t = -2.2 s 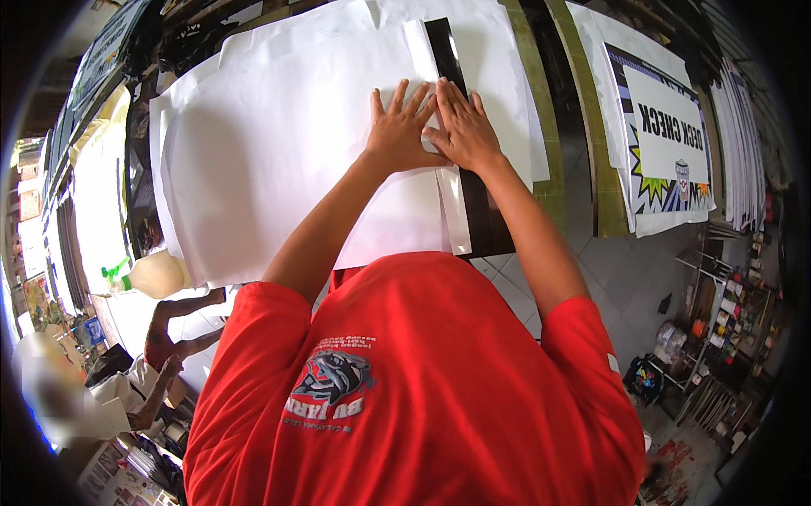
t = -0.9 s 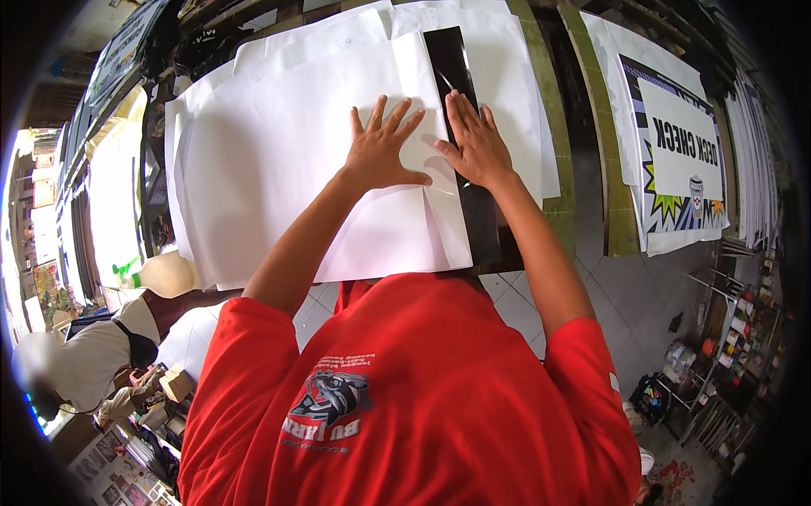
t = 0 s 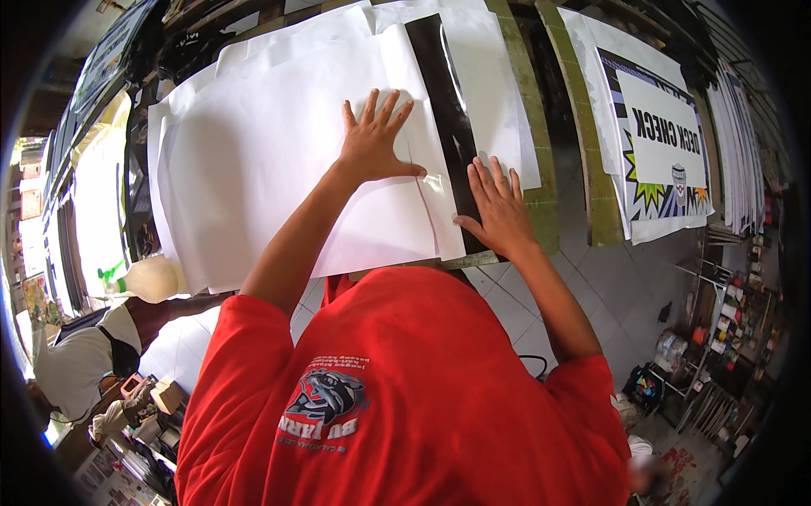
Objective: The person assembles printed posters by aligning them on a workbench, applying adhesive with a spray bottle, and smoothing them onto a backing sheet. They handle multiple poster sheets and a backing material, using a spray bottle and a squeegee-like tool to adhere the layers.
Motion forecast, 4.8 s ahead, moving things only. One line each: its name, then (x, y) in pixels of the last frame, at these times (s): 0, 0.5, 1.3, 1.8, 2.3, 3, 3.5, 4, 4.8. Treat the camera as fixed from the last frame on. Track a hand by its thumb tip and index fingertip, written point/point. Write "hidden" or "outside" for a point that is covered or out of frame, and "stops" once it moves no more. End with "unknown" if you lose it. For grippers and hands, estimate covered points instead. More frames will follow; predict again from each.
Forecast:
right hand: (454, 221)/(474, 166) (455, 226)/(476, 167) (438, 129)/(462, 80) (436, 118)/(454, 77) (458, 223)/(475, 173) (463, 250)/(479, 203) (464, 249)/(478, 200) (484, 242)/(484, 199) (440, 121)/(448, 80)

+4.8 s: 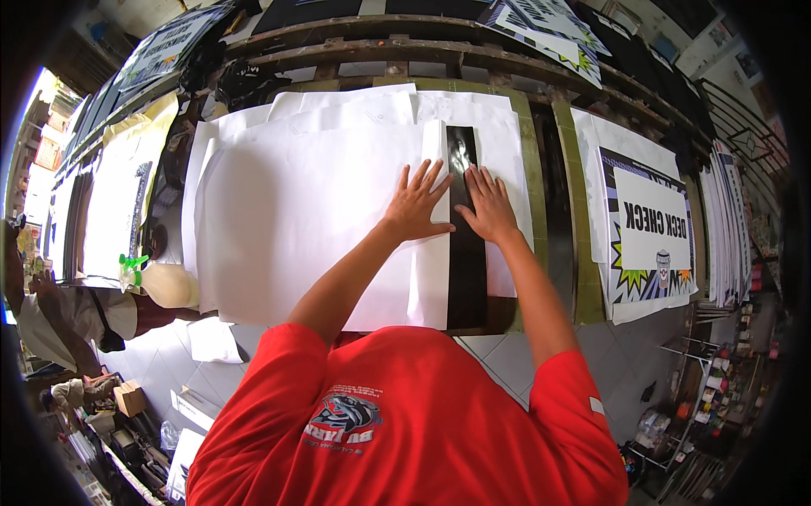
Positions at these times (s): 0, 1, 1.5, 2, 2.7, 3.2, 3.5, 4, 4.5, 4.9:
right hand: (457, 206)/(470, 170) (461, 204)/(472, 168) (491, 179)/(502, 157) (416, 217)/(427, 188) (426, 167)/(426, 151) (437, 143)/(434, 132) (434, 147)/(437, 126) (436, 198)/(440, 158) (437, 272)/(445, 224) (436, 320)/(451, 276)

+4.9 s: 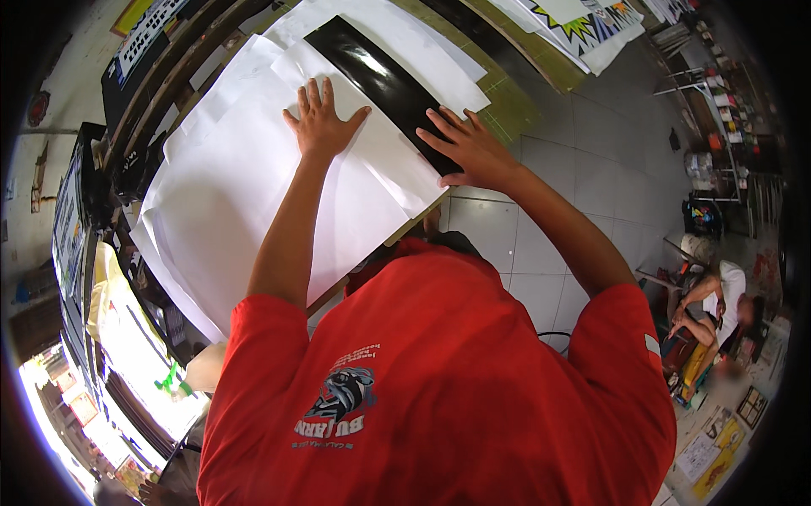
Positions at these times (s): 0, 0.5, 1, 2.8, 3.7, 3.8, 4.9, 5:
DECK CHECK adhesive poster with white backing: (285, 177) (270, 185) (277, 175) (264, 181) stops
spray bottle with green trigger: (205, 369) (205, 369) (205, 369) (213, 346) (631, 94) (648, 99) (664, 71) (664, 70)
left hand: (367, 112)/(324, 80) (346, 96)/(311, 74) (432, 193)/(425, 149) (186, 349)/(180, 351) (641, 97)/(632, 83) (658, 109)/(652, 91) (608, 41)/(601, 27) (608, 43)/(601, 29)
right hand: (443, 183)/(419, 133) (455, 172)/(480, 135) (458, 162)/(470, 139) (514, 173)/(510, 160) (648, 104)/(661, 65) (658, 91)/(664, 70) (651, 32)/(650, 42) (651, 32)/(649, 41)

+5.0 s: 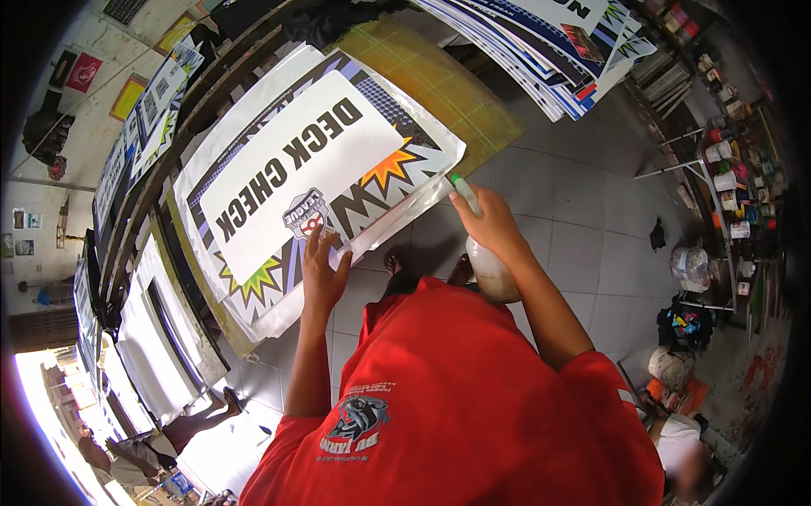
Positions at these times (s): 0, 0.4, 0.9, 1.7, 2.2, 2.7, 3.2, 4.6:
spray bottle with green trigger: (489, 258) (480, 243) (458, 217) (412, 173) (401, 123) (379, 94) (374, 123) (495, 315)
left hand: (347, 255)/(335, 237) (345, 246)/(336, 231) (337, 244)/(330, 231) (323, 246)/(316, 234) (322, 249)/(316, 238) (323, 249)/(317, 238) (327, 249)/(319, 237) (349, 295)/(339, 282)
right hand: (452, 195)/(463, 205) (446, 198)/(458, 205) (427, 161)/(440, 166) (394, 116)/(414, 130) (369, 81)/(390, 95) (344, 62)/(366, 72) (343, 83)/(369, 92) (449, 230)/(465, 237)

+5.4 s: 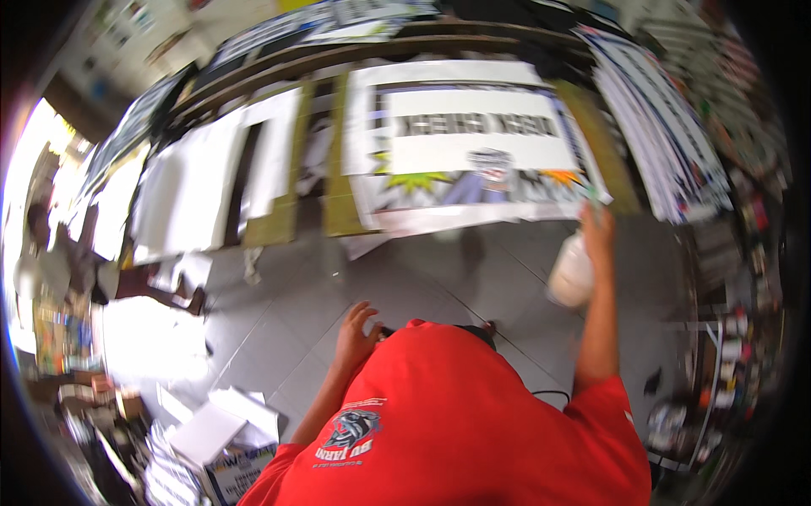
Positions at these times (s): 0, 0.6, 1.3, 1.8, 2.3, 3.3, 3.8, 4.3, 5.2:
DECK CHECK adhesive poster with white backing: (196, 190) (196, 190) (196, 190) (196, 190) (199, 190) (145, 190) (119, 186) (154, 185) (430, 118)
spray bottle with green trigger: (574, 266) (267, 225) (169, 137) (183, 131) (175, 133) stops
left hand: (379, 326)/(375, 314) (318, 260)/(283, 206) (179, 127)/(159, 134) (189, 124)/(173, 128) (225, 238)/(220, 204) (111, 206)/(112, 197) (69, 143)/(70, 134) (128, 57)/(136, 35) (470, 27)/(475, 28)
right hand: (581, 204)/(580, 205) (253, 185)/(257, 173) (293, 202)/(304, 181) (272, 246)/(287, 240) (264, 247)/(273, 249) (181, 169)/(190, 157) (193, 190)/(197, 177) (238, 262)/(242, 254) (526, 205)/(529, 203)

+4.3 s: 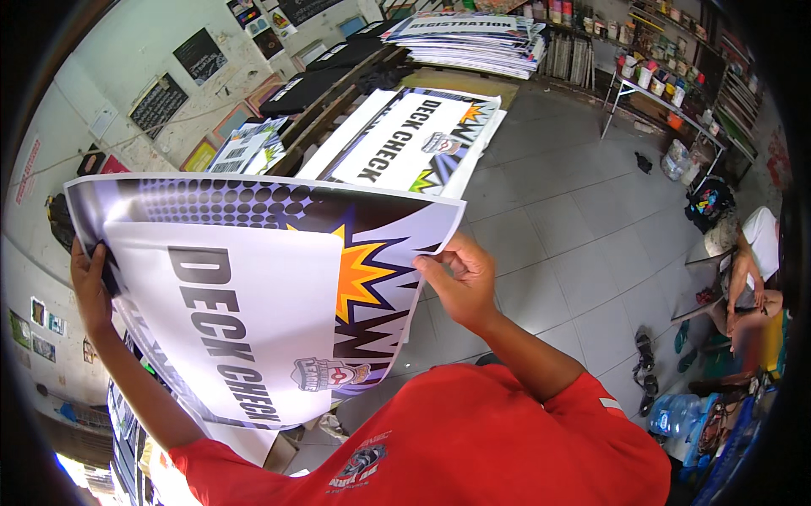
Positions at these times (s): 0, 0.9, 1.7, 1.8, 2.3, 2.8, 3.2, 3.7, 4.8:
DECK CHECK adhesive poster with white backing: (247, 316) (390, 135) (415, 136) (414, 135) (413, 129) (413, 132) stops
left hand: (99, 248)/(93, 225) (339, 87)/(340, 86) (374, 114)/(373, 118) (375, 116)/(373, 119) (368, 117)/(366, 119) (373, 116)/(371, 119) (378, 112)/(375, 116) stops
right hand: (417, 263)/(417, 246) (481, 129)/(479, 130) (491, 126)/(494, 132) (491, 127)/(494, 132) (491, 125)/(495, 129) (492, 126)/(497, 130) stops

